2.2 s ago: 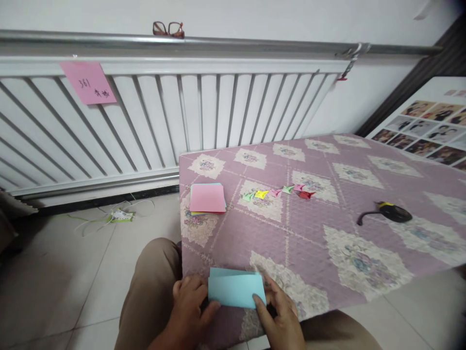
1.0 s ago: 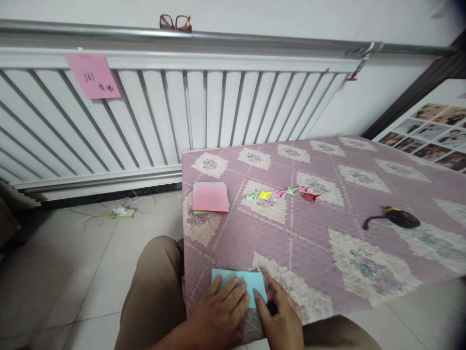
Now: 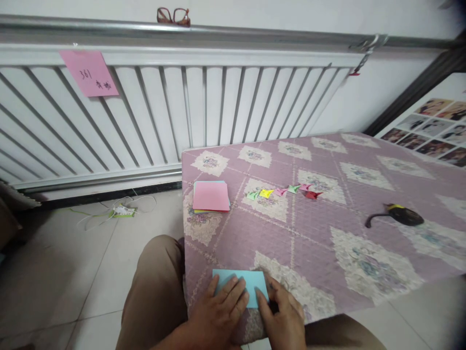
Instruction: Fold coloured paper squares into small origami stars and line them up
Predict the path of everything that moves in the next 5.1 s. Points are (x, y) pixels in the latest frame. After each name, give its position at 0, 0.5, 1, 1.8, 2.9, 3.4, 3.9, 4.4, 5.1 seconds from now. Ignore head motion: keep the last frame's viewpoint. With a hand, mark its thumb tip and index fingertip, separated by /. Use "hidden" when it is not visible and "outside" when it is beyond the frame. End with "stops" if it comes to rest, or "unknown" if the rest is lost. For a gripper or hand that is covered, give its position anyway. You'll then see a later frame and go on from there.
light blue paper square: (246, 285) (248, 284) (246, 284) (247, 285) (240, 290) (232, 284) (235, 283) (238, 316) (239, 305)
left hand: outside/(248, 294) outside/(249, 294) outside/(248, 294) outside/(246, 299) outside/(215, 310) (207, 327)/(215, 306) (214, 293)/(216, 299) outside/(229, 344) (222, 299)/(230, 294)
right hand: (260, 290)/(265, 274) (260, 289)/(263, 275) (260, 290)/(262, 277) (246, 327)/(241, 304) (282, 330)/(282, 309) (236, 308)/(232, 300) (236, 301)/(233, 302) (253, 322)/(242, 317) (259, 323)/(248, 317)

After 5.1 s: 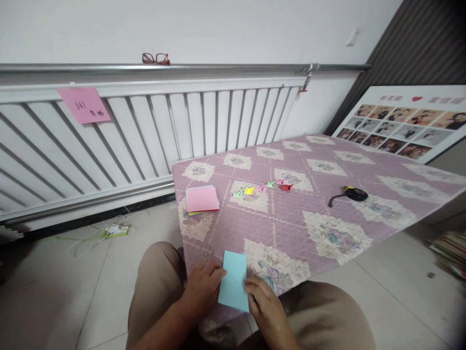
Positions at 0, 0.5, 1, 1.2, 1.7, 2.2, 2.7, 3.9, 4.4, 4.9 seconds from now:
light blue paper square: (234, 281) (237, 277) (237, 269) (237, 270) (236, 270) (236, 270) (236, 270) (240, 268) (236, 267) (236, 270)
left hand: (220, 278)/(226, 274) (221, 284)/(228, 286) (224, 276)/(222, 283) (225, 274)/(222, 282) (225, 274)/(221, 281) (226, 274)/(222, 281) (225, 274)/(222, 280) (237, 286)/(242, 282) (230, 290)/(234, 287) (222, 292)/(227, 287)
right hand: (251, 291)/(242, 289) (254, 290)/(246, 286) (249, 282)/(248, 284) (250, 278)/(247, 279) (248, 274)/(251, 284) (248, 275)/(249, 278) (249, 273)/(247, 271) (254, 273)/(250, 271) (242, 295)/(235, 282) (246, 298)/(241, 286)

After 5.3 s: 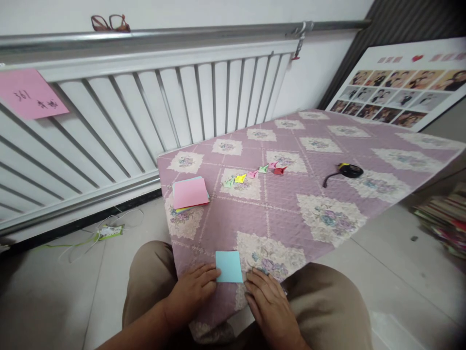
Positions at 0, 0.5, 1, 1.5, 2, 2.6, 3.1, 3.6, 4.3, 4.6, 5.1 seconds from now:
light blue paper square: (229, 266) (228, 266) (228, 273) (225, 279) (222, 278) (222, 273) (222, 271) stops
left hand: (213, 286)/(215, 287) (211, 286)/(215, 268) (207, 287)/(211, 265) (203, 286)/(214, 283) (196, 291)/(206, 289) (201, 278)/(200, 282) (204, 274)/(198, 277) (205, 273)/(198, 276) (206, 274)/(198, 273) (205, 275)/(197, 273) (206, 288)/(214, 282)
right hand: (251, 291)/(243, 282) (234, 278)/(239, 267) (247, 288)/(238, 287) (234, 299)/(227, 288) (225, 297)/(219, 297) (225, 286)/(226, 296) (225, 282)/(228, 292) stops

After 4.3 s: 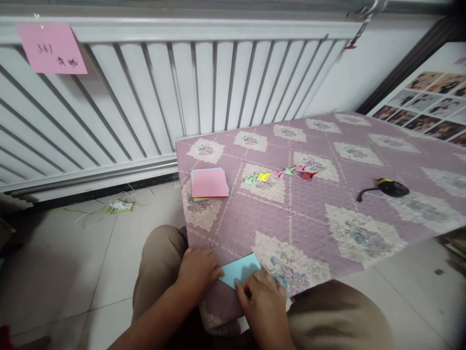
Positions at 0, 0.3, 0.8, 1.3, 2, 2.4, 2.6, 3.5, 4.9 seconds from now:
light blue paper square: (240, 271) (239, 272) (243, 271) (245, 274) (244, 274) (242, 275) (242, 276) (236, 271) (259, 274)
left hand: (221, 269)/(212, 267) (220, 271)/(211, 266) (222, 284)/(231, 280) (222, 290)/(233, 287) (212, 290)/(222, 284) (204, 286)/(214, 276) (202, 284)/(212, 275) (205, 281)/(213, 279) (246, 304)/(254, 283)
right hand: (240, 282)/(243, 293) (240, 282)/(244, 293) (240, 282)/(245, 295) (245, 298)/(237, 289) (229, 303)/(227, 288) (243, 308)/(237, 297) (248, 310)/(240, 299) (232, 290)/(228, 283) (271, 274)/(272, 265)

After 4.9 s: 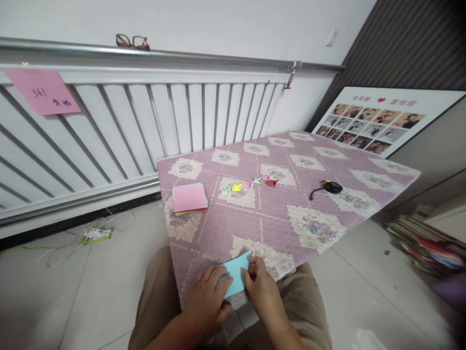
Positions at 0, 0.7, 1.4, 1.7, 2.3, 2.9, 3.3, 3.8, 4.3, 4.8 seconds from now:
left hand: (227, 303)/(232, 280) (226, 292)/(228, 290) (217, 272)/(220, 272) (220, 268)/(219, 271) (220, 264)/(216, 267) (220, 264)/(216, 267) (221, 264)/(216, 267) (222, 266)/(216, 266) (212, 261)/(208, 262) (226, 292)/(233, 277)
right hand: (245, 269)/(247, 262) (241, 292)/(235, 280) (242, 286)/(239, 288) (241, 281)/(239, 286) (238, 275)/(242, 286) (238, 276)/(243, 287) (238, 275)/(243, 288) (236, 277)/(231, 266) stops

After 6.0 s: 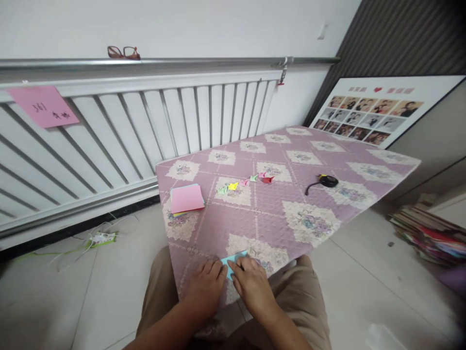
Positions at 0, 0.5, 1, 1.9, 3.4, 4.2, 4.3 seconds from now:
left hand: (221, 283)/(228, 268) (218, 283)/(228, 267) (219, 289)/(231, 272) (225, 297)/(233, 277) (222, 291)/(228, 272) (206, 291)/(209, 263) (206, 290)/(208, 262)
right hand: (236, 274)/(228, 262) (237, 292)/(229, 276) (243, 293)/(232, 283) (229, 287)/(225, 262) (230, 294)/(222, 266) stops

